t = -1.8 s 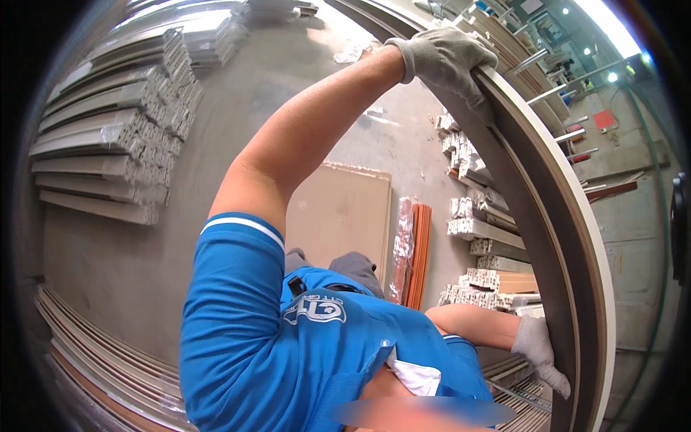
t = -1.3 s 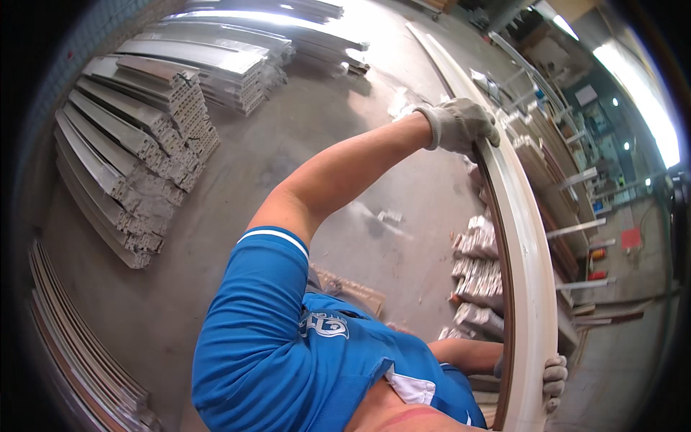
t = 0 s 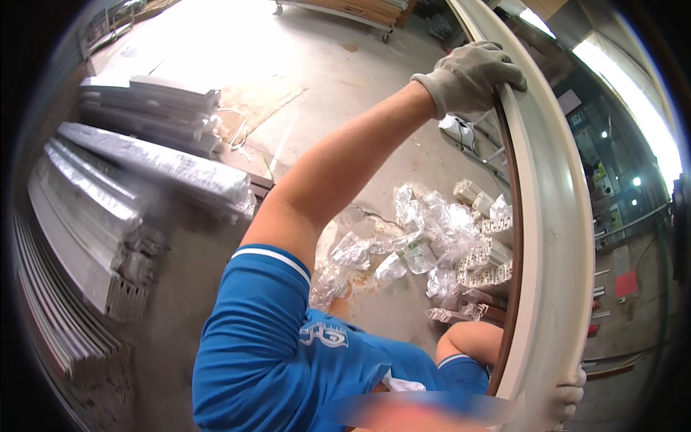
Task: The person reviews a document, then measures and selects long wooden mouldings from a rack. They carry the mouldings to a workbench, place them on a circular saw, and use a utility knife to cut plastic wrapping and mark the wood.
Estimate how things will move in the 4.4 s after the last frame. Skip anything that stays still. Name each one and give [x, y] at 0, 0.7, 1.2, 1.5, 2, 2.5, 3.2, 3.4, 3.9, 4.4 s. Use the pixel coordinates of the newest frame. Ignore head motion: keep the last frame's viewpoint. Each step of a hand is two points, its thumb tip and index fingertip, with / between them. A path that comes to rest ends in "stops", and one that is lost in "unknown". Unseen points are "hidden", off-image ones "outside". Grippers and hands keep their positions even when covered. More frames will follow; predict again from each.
long brown and cream mouldings: [551, 221] [469, 53] [443, 26] [440, 22] [442, 15] [446, 17] [460, 26] [463, 28] [476, 37] [486, 43]
left hand: [505, 91]/[520, 87] [450, 34]/[455, 29] [433, 22]/[435, 18] [432, 21]/[434, 17] [437, 16]/[439, 15] [443, 18]/[446, 17] [457, 30]/[459, 29] [459, 32]/[462, 32] [473, 41]/[476, 41] [483, 47]/[485, 46]
right hand: [535, 411]/[551, 403] [509, 96]/[507, 87] [466, 39]/[465, 36] [456, 30]/[456, 27] [451, 18]/[451, 16] [451, 18]/[452, 18] [465, 24]/[465, 23] [467, 24]/[467, 25] [480, 32]/[481, 33] [490, 39]/[490, 40]

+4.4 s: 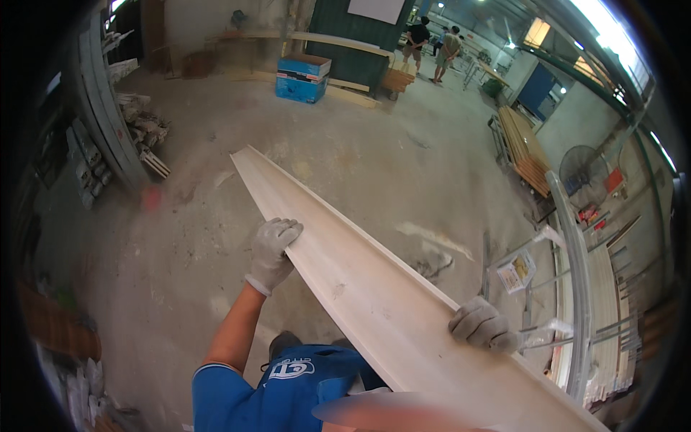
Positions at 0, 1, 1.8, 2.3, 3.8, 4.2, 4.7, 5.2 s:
long brown and cream mouldings: [362, 286] [316, 65] [279, 42] [251, 39] [209, 29] [200, 32] [204, 38] [205, 38]
left hand: [302, 248]/[303, 230] [290, 91]/[290, 85] [246, 48]/[245, 46] [216, 45]/[226, 43] [181, 39]/[181, 40] [173, 38]/[174, 40] stops
right hand: [491, 356]/[494, 346] [373, 35]/[384, 30] unknown

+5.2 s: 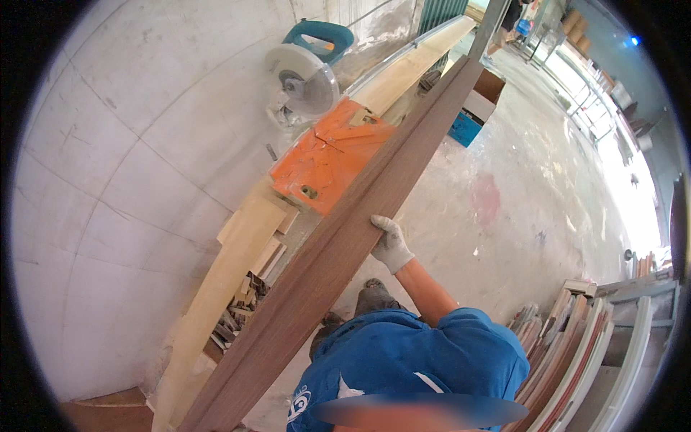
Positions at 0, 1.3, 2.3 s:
long brown and cream mouldings: [324, 265] [247, 275] [278, 226]
left hand: outside/[206, 428] [198, 350]/[199, 343] [199, 344]/[208, 333]
right hand: [375, 218]/[365, 209] [335, 166]/[332, 160] [335, 165]/[341, 176]

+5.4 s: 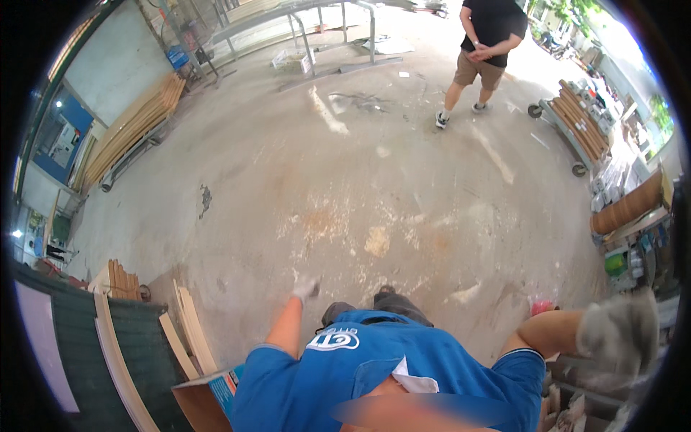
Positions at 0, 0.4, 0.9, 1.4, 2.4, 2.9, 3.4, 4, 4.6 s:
left hand: [320, 278]/[317, 284] [304, 266]/[307, 274] [335, 94]/[336, 98] [367, 123]/[365, 130] [409, 53]/[408, 55] [426, 20]/[425, 23] outside outside outside

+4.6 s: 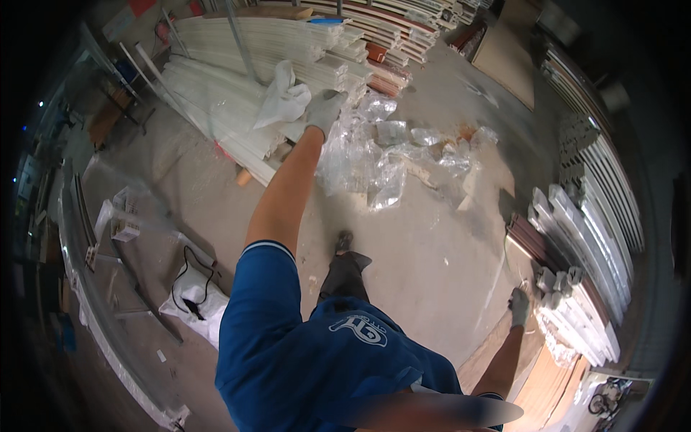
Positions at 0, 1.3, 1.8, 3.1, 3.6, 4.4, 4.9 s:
blue utility knife: [326, 21] outside [494, 28] [534, 46] [534, 30] [533, 27] [521, 13]
left hand: [344, 94]/[341, 98] [334, 9]/[334, 5] [488, 40]/[491, 37] [511, 34]/[510, 34] [493, 40]/[490, 42] [504, 24]/[502, 25] [492, 20]/[491, 20]
right hand: [513, 291]/[511, 292] [513, 95]/[513, 96] [494, 42]/[485, 40] [534, 52]/[533, 53] [535, 34]/[533, 36] [533, 31]/[532, 32] [522, 17]/[521, 18]

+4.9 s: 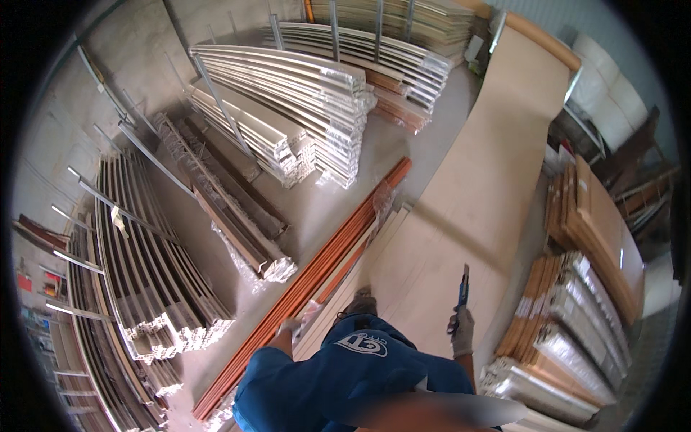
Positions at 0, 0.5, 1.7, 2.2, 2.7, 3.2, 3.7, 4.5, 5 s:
blue utility knife: [462, 297] [499, 215] [512, 109] [494, 78] [466, 59] [441, 56] stops
clear plastic wrapping: [437, 67] [437, 67] [437, 67] [437, 67] [451, 73] [450, 66] [438, 70] stops
left hand: [305, 324]/[304, 321] [418, 185]/[415, 184] [460, 69]/[448, 65] [442, 66]/[427, 56] [452, 76]/[452, 77] [443, 68]/[437, 64] [427, 66]/[423, 65] [427, 67]/[425, 67] [434, 67]/[431, 68]
right hand: [463, 306]/[456, 308] [501, 219]/[498, 225] [512, 110]/[513, 113] [496, 79]/[496, 82] [470, 60]/[469, 61] [446, 57]/[441, 55] stops

